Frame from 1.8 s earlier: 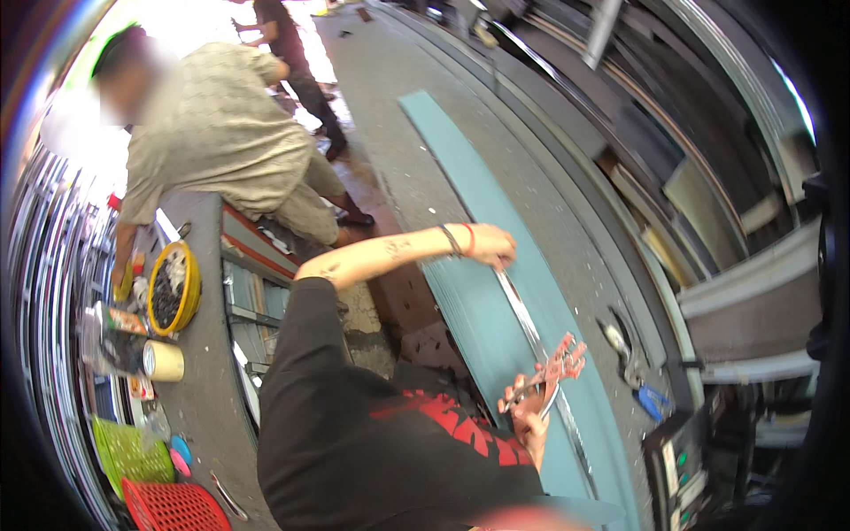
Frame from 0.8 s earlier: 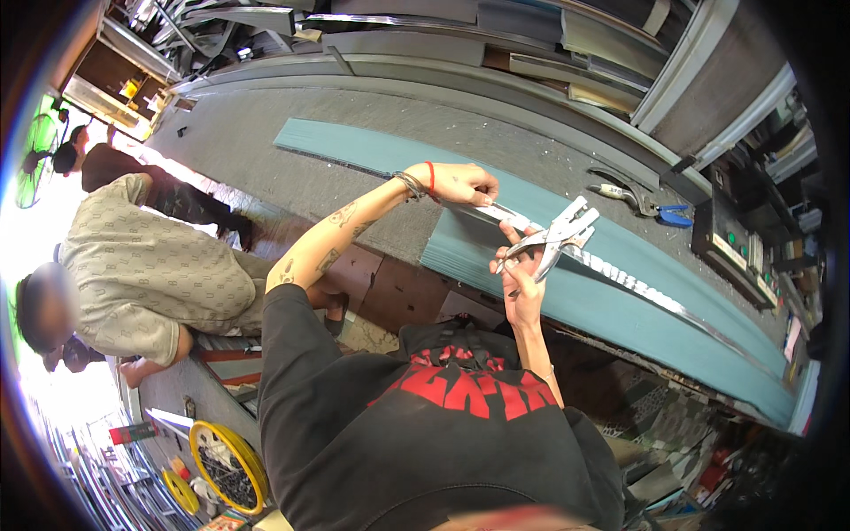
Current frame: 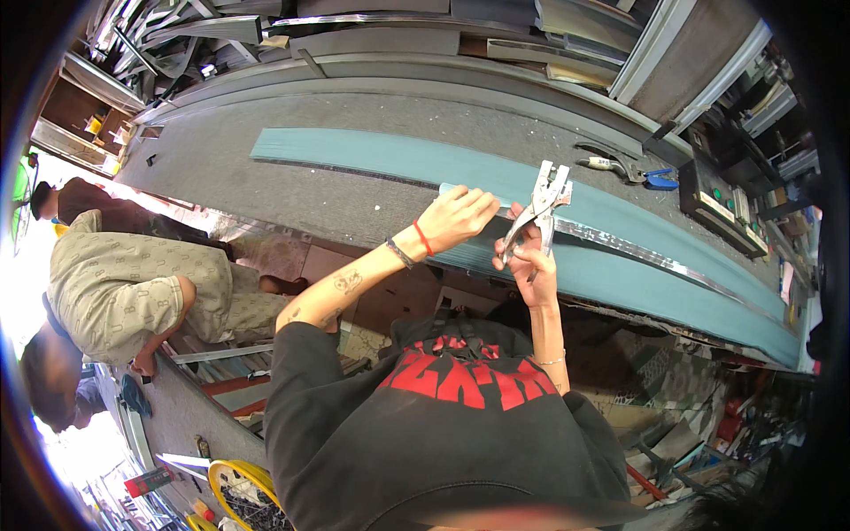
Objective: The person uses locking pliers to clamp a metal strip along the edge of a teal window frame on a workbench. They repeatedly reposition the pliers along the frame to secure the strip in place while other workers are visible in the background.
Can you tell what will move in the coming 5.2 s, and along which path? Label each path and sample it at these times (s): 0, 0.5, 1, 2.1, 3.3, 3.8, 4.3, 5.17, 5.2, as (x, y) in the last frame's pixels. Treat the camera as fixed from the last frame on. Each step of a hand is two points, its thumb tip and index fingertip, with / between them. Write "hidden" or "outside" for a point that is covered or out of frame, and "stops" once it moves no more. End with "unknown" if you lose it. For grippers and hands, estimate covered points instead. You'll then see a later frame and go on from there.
silver metal pliers: (541, 208) (536, 231) (494, 289) (493, 285) (488, 276) (494, 274) (631, 333) (735, 383) (739, 382)
teal pleated blind with metal strip: (618, 269) (631, 281) (629, 276) (620, 279) (626, 280) (631, 279) (773, 333) stops
left hand: (476, 215)/(494, 201) (477, 226)/(479, 233) (490, 220)/(497, 219) (491, 248)/(489, 261) (492, 246)/(486, 259) (485, 239)/(478, 256) (689, 314)/(701, 316) unknown
right hand: (521, 250)/(517, 208) (515, 280)/(514, 231) (486, 346)/(492, 289) (482, 326)/(481, 283) (472, 294)/(471, 277) (490, 320)/(492, 264) (613, 378)/(615, 342) (721, 399)/(724, 383) (727, 397)/(730, 381)

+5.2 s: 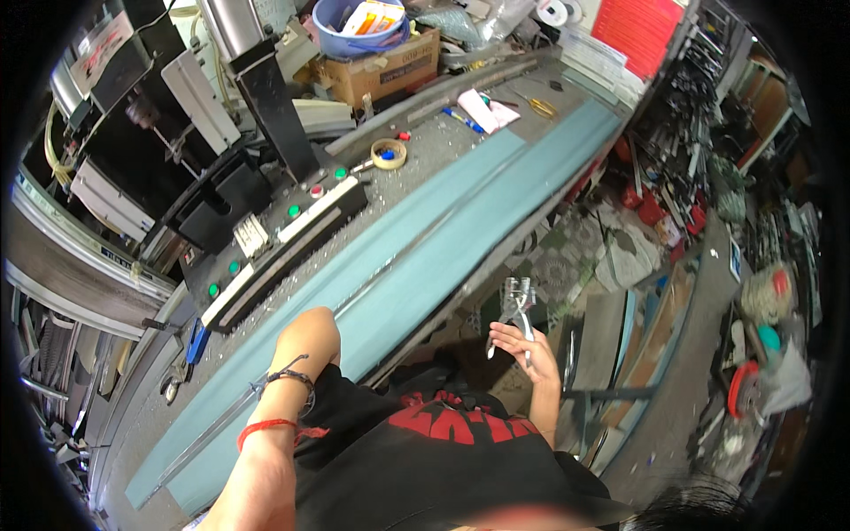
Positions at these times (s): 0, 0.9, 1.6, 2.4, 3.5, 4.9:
silver metal pliers: (517, 309) (508, 118) (547, 184) (562, 196) (531, 113) (533, 128)
teal pleated blind with metal strip: (332, 276) (332, 276) (332, 276) (332, 276) (430, 185) (422, 197)
left hand: outside (476, 220)/(463, 219) (461, 168)/(450, 169) (458, 145)/(449, 139) (491, 130)/(487, 124) (495, 149)/(505, 158)
right hand: (514, 349)/(502, 325) (527, 135)/(509, 129) (575, 193)/(546, 192) (585, 221)/(548, 216) (527, 137)/(518, 119) (543, 147)/(525, 141)

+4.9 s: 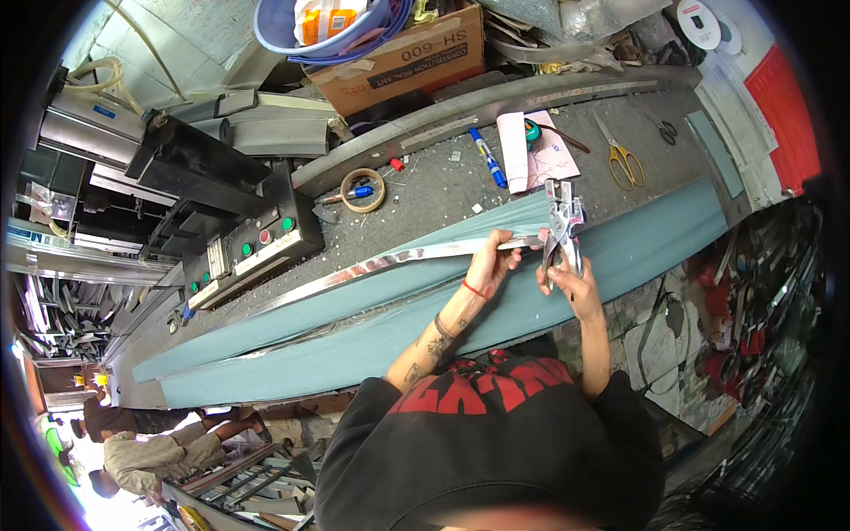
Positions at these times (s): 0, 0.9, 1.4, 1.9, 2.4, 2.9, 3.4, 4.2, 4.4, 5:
silver metal pliers: (562, 227) (536, 266) (531, 271) (531, 264) (531, 272) (539, 286) (560, 232) (559, 217) (559, 220) (379, 366)
teal pleated blind with metal strip: (352, 285) (369, 270) (372, 272) (368, 271) (366, 278) (351, 283) (323, 302) (276, 326) (260, 324) (264, 319)
left hand: (501, 225)/(515, 239) (510, 229)/(521, 251) (512, 232)/(523, 249) (515, 241)/(526, 232) (512, 252)/(519, 241) (507, 223)/(520, 231) (510, 239)/(529, 242) (265, 317)/(273, 317) (244, 322)/(253, 324) (252, 313)/(264, 312)
right hand: (552, 271)/(544, 237) (529, 318)/(525, 262) (525, 323)/(526, 257) (518, 297)/(514, 272) (523, 286)/(525, 271) (552, 340)/(527, 312) (563, 290)/(550, 243) (570, 266)/(555, 219) (567, 266)/(555, 220) (382, 406)/(370, 375)

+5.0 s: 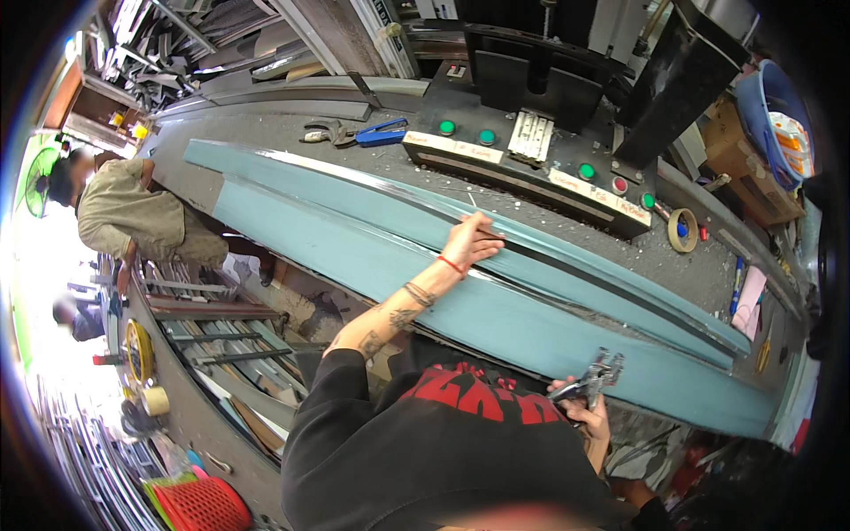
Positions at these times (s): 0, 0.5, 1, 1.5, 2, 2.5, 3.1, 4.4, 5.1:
silver metal pliers: (595, 378) (542, 374) (546, 265) (550, 274) (493, 310) (492, 293) (489, 293) (488, 304) (507, 310)
left hand: (485, 216)/(488, 224) (488, 224)/(494, 231) (486, 231)/(493, 238) (498, 236)/(503, 245) (496, 236)/(501, 253) (494, 244)/(500, 269) (493, 252)/(502, 275) (481, 251)/(490, 280) (487, 241)/(500, 255)
right hand: (568, 416)/(571, 378) (499, 421)/(502, 358) (508, 281)/(524, 259) (513, 294)/(528, 261) (453, 348)/(492, 311) (456, 333)/(492, 291) (454, 330)/(478, 292) (470, 331)/(505, 298) (494, 370)/(497, 320)

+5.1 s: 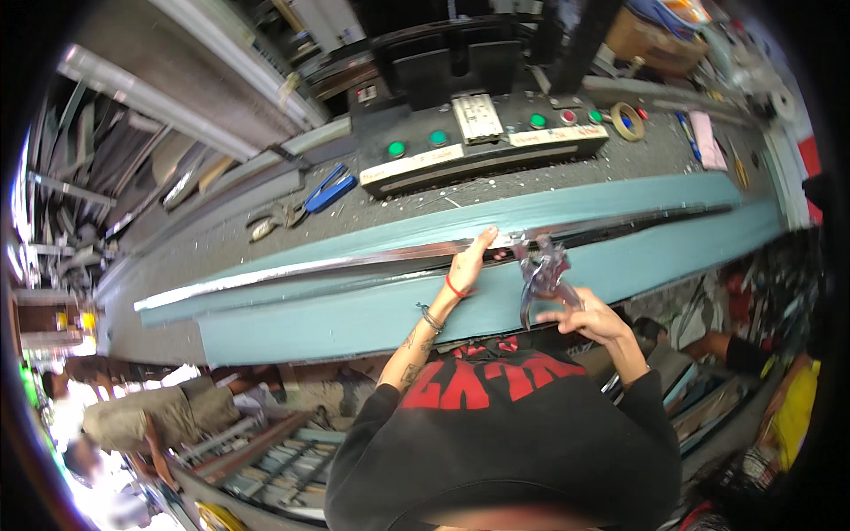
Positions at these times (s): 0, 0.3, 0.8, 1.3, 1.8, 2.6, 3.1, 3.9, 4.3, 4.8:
silver metal pliers: (543, 275) (538, 232) (532, 244) (481, 322) (364, 386) (245, 274) (251, 311) (242, 331) (242, 329) (251, 326)
teal pleated blind with metal strip: (458, 236) (393, 254) (372, 252) (317, 263) (291, 262) (276, 278) (273, 279) (244, 289) (244, 291) (255, 286)
left hand: (487, 229)/(499, 235) (492, 237)/(502, 239) (367, 246)/(369, 245) (231, 279)/(235, 281) (229, 272)/(241, 268) (232, 287)/(247, 288) (231, 287)/(251, 290) (214, 302)/(246, 314) (218, 302)/(240, 314) (225, 301)/(248, 313)
right hand: (567, 329)/(540, 288) (561, 286)/(531, 246) (560, 284)/(534, 264) (511, 362)/(479, 335) (376, 437)/(359, 395) (239, 308)/(248, 282) (238, 346)/(252, 311) (234, 362)/(245, 324) (232, 360)/(246, 326) (246, 351)/(251, 329)

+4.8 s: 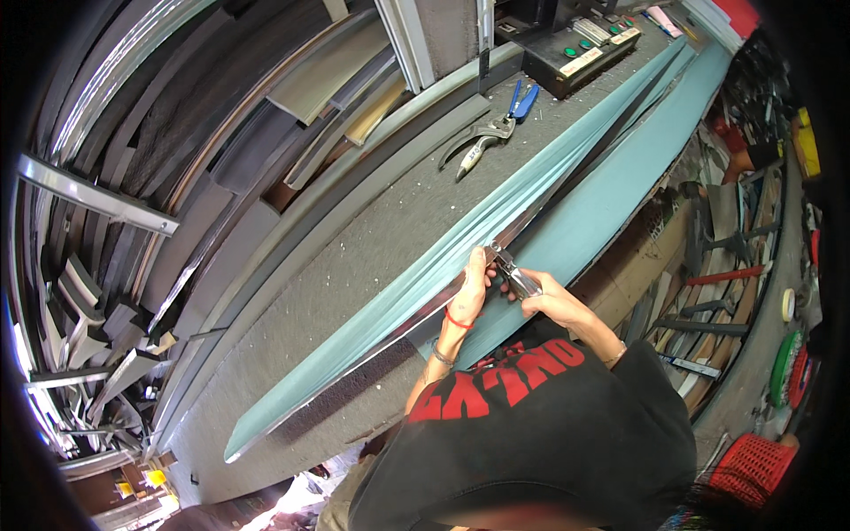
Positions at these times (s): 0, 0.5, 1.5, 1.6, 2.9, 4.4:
silver metal pliers: (510, 271) (479, 258) (513, 277) (514, 278) (316, 429) (293, 458)
teal pleated blind with metal strip: (518, 199) (539, 175) (412, 251) (409, 254) (307, 386) (286, 412)
left hand: (476, 248)/(496, 260) (450, 238)/(467, 249) (434, 236)/(442, 236) (426, 241)/(434, 242) (250, 442)/(260, 437) (254, 457)/(260, 451)
right hand: (522, 305)/(504, 281) (497, 296)/(487, 276) (561, 308)/(526, 303) (560, 306)/(526, 302) (353, 454)/(322, 436) (316, 486)/(293, 454)

